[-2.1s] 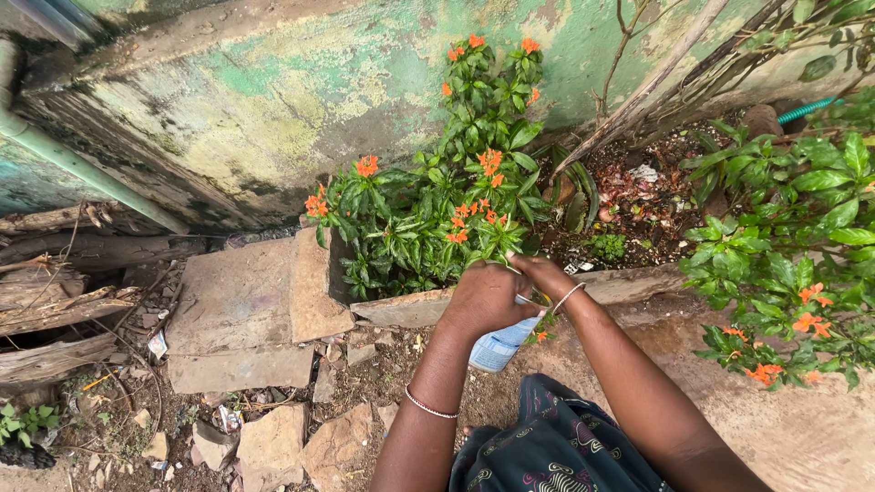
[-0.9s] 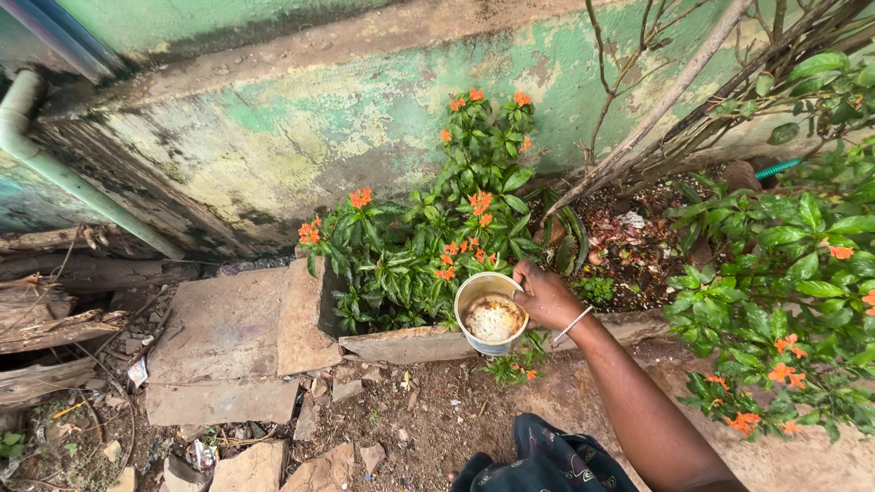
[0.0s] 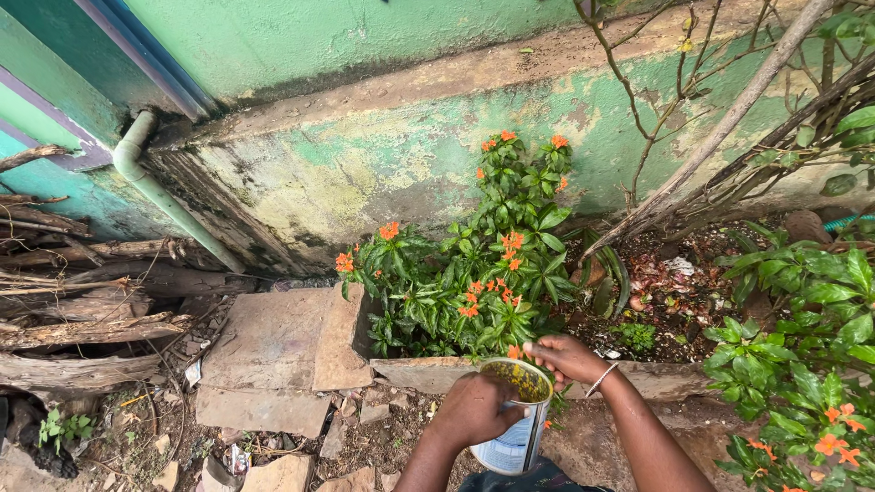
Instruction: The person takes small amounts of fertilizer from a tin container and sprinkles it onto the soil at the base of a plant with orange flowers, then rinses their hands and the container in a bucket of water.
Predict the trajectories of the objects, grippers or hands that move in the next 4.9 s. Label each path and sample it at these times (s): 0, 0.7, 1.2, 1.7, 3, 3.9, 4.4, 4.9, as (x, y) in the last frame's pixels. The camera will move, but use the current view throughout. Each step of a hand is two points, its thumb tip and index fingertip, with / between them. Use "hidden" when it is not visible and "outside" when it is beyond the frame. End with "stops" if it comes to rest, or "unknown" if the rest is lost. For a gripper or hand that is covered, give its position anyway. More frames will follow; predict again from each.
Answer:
blue and white tin can: (510, 420) (483, 397) (489, 392) (488, 375) (483, 390) (516, 407) (456, 405) (388, 405)
left hand: (524, 414)/(513, 402) (500, 384)/(481, 377) (512, 365)/(498, 356) (509, 362)/(490, 357) (502, 372)/(483, 361) (551, 384)/(531, 371) (478, 385)/(454, 382) (402, 382)/(377, 380)
right hand: (528, 346)/(541, 363) (492, 262)/(494, 277) (509, 288)/(522, 294) (498, 260)/(503, 268) (507, 307)/(519, 317) (537, 316)/(525, 323) (552, 288)/(550, 301) (551, 318)/(565, 322)

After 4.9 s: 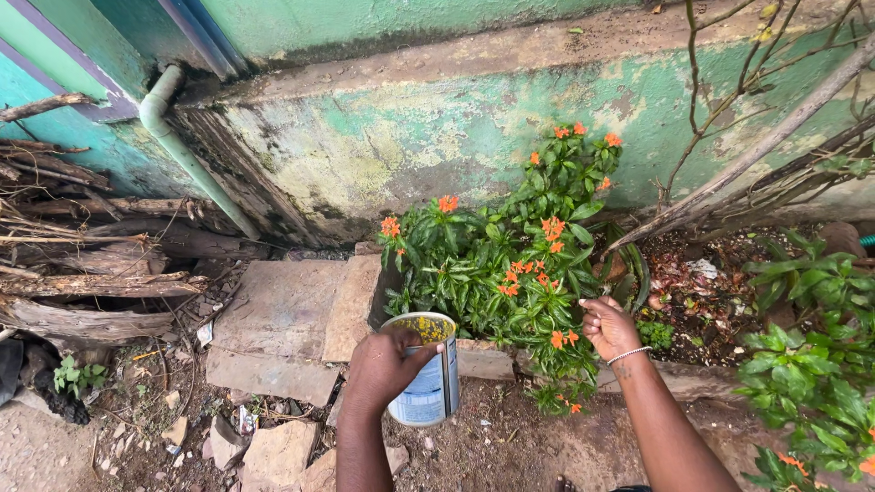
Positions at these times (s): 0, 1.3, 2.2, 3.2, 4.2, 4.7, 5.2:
blue and white tin can: (422, 372) (319, 384) (462, 301) (419, 290) (397, 288) (411, 298) (367, 268)
left hand: (438, 350)/(412, 346) (315, 382)/(305, 388) (473, 315)/(466, 309) (441, 285)/(437, 278) (412, 288)/(400, 289) (442, 276)/(432, 271) (388, 257)/(378, 256)
right hand: (585, 300)/(599, 304) (614, 299)/(615, 298) (518, 249)/(510, 262) (516, 256)/(519, 262) (456, 261)/(474, 257) (479, 250)/(474, 264) (447, 177)/(456, 183)

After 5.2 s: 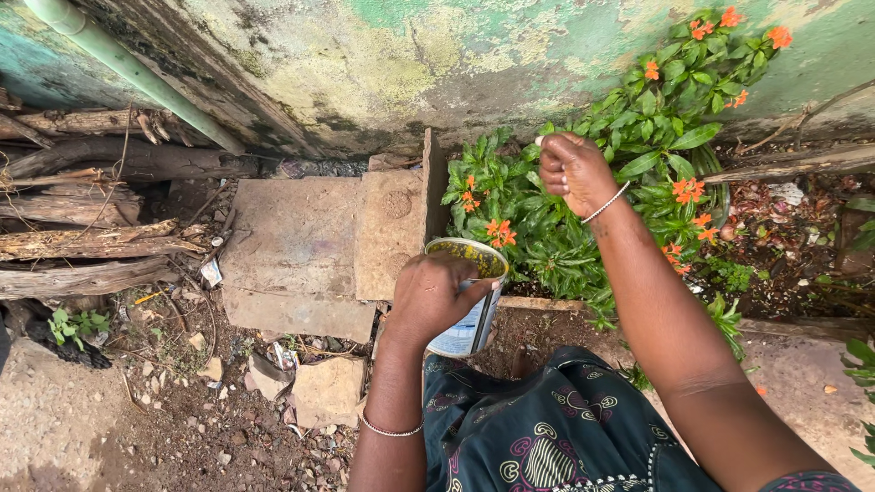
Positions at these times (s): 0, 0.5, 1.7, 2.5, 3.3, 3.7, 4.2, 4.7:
blue and white tin can: (462, 299) (429, 321) (442, 297) (470, 279) (598, 317) (579, 315) (549, 206) (559, 303)
left hand: (493, 287)/(473, 280) (451, 301)/(429, 297) (461, 279)/(441, 276) (482, 281)/(468, 275) (574, 294)/(571, 289) (554, 225)/(548, 244) (507, 78)/(507, 111) (489, 178)/(483, 194)
right hand: (544, 141)/(560, 153) (537, 165)/(547, 162) (495, 5)/(490, 37) (509, 255)/(501, 240) (593, 323)/(600, 312) (545, 287)/(561, 273) (540, 222)/(571, 209) (530, 288)/(553, 276)

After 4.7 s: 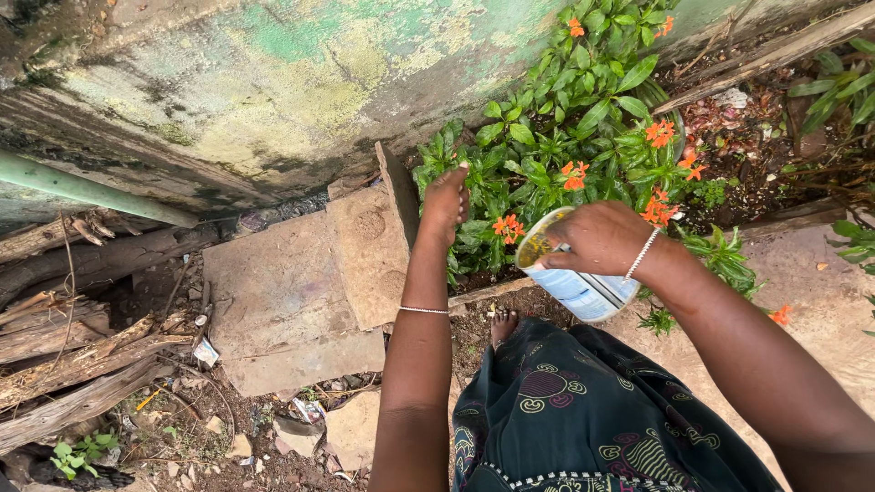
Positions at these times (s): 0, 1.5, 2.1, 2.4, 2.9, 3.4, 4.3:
blue and white tin can: (577, 269) (548, 261) (618, 276) (582, 258) (601, 248) (617, 273) (601, 264)
left hand: (463, 167)/(463, 185) (517, 180)/(508, 198) (509, 84)/(515, 102) (569, 164)/(555, 178) (542, 124)/(528, 139) (511, 127)/(500, 126) (602, 183)/(595, 195)
right hand: (545, 265)/(561, 244) (514, 247)/(534, 231) (602, 262)/(623, 259) (551, 241)/(570, 225) (578, 243)/(602, 236) (600, 263)/(622, 258) (582, 230)/(603, 220)

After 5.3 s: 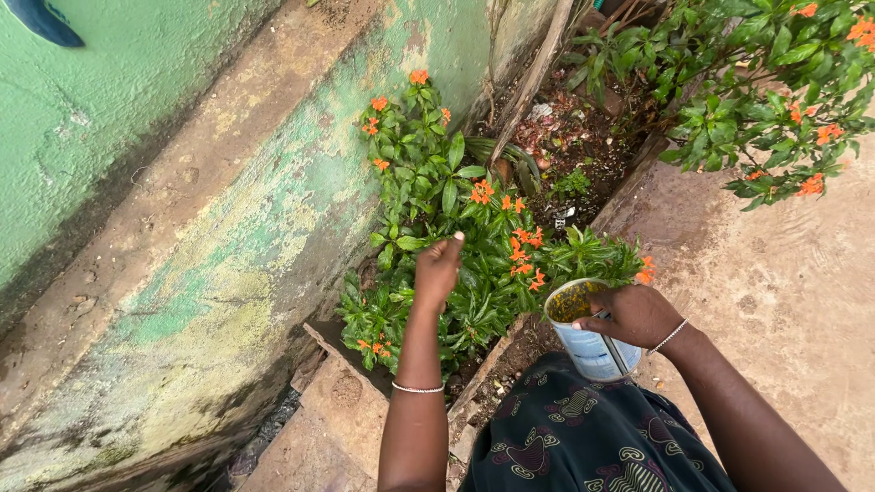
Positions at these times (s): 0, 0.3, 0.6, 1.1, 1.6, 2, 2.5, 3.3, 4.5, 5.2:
blue and white tin can: (593, 332) (582, 340) (610, 283) (657, 331) (672, 335) (739, 307) (738, 349) (542, 222) (511, 273) (566, 261)
left hand: (458, 239)/(456, 262) (547, 263)/(543, 279) (553, 205)/(540, 233) (547, 159)/(541, 187) (607, 247)/(603, 264) (656, 201)/(641, 225) (567, 167)/(552, 194) (473, 164)/(468, 194) (503, 243)/(511, 246) (501, 212)/(505, 207)
right hand: (579, 322)/(597, 312) (546, 323)/(567, 309) (604, 274)/(623, 261) (663, 316)/(681, 316) (634, 299)/(648, 281) (729, 288)/(745, 273) (720, 327)/(738, 320) (574, 156)/(563, 183) (546, 212)/(541, 236) (592, 225)/(597, 245)

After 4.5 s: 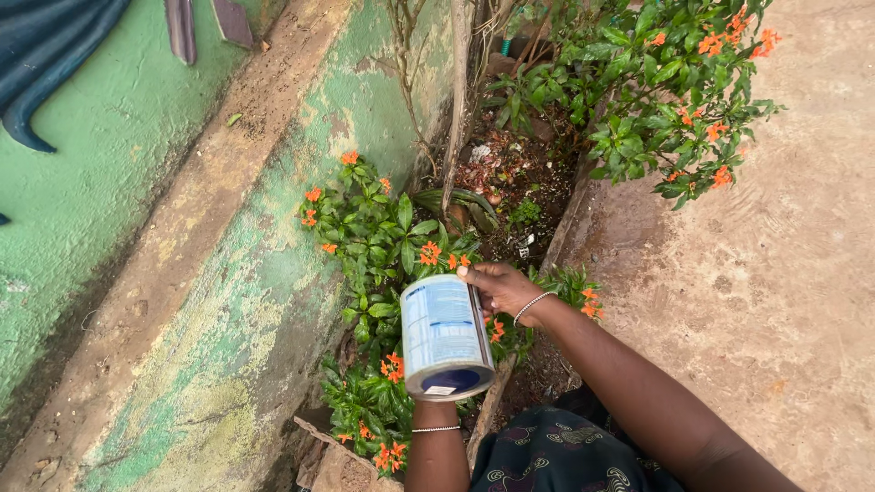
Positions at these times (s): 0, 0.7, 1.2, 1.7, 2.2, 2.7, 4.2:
blue and white tin can: (446, 338) (493, 313) (588, 258) (712, 222) (799, 164) outside outside
left hand: (444, 304)/(452, 305) (432, 277)/(435, 271) (466, 231)/(456, 222) (588, 208)/(580, 201) (700, 175)/(692, 148) (860, 122)/(848, 98) outside
right hand: (463, 273)/(466, 295) (505, 276)/(518, 291) (595, 277)/(599, 264) (715, 235)/(719, 220) (797, 171)/(805, 164) outside outside

